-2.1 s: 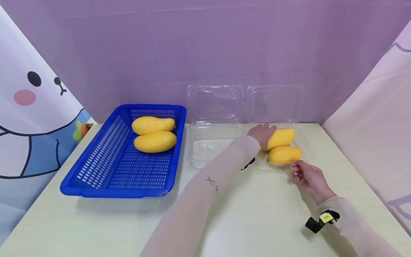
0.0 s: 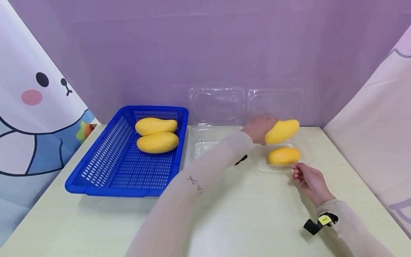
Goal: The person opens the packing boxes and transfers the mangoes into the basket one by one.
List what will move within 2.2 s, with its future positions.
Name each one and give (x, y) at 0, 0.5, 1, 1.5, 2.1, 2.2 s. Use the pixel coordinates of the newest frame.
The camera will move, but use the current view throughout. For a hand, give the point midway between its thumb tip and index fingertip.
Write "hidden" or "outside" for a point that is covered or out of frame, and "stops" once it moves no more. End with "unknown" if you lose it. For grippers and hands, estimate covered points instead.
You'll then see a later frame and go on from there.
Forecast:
large yellow mango: (281, 132) (274, 131) (264, 131) (242, 127) (217, 128) (214, 128)
left hand: (271, 133) (263, 131) (252, 130) (231, 126) (207, 128) (205, 128)

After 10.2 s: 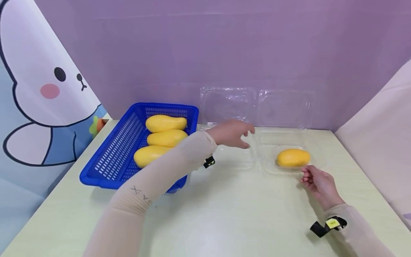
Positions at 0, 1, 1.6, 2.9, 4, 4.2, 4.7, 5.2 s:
small orange-yellow mango: (293, 158) (293, 158) (294, 158) (295, 157) (292, 153) (291, 152) (294, 146) (288, 137)
left hand: (251, 141) (286, 154) (294, 157) (293, 157) (289, 154) (290, 153) (290, 147) (282, 139)

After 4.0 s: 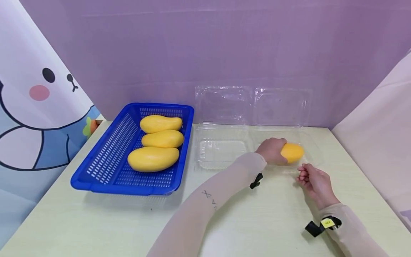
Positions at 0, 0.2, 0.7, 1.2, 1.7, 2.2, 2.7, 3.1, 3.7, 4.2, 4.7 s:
small orange-yellow mango: (288, 152) (288, 151) (290, 145) (284, 137) (264, 134) (248, 130) (224, 124) (203, 122) (181, 124) (166, 131) (162, 138)
left hand: (286, 153) (286, 152) (287, 146) (279, 138) (259, 136) (244, 132) (220, 126) (200, 123) (177, 125) (161, 132) (155, 138)

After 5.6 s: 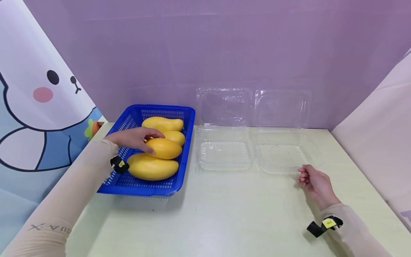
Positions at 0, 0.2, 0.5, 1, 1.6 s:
small orange-yellow mango: (163, 148) (161, 155) (161, 158) stops
left hand: (159, 146) (159, 151) (158, 154) (153, 156) (154, 154)

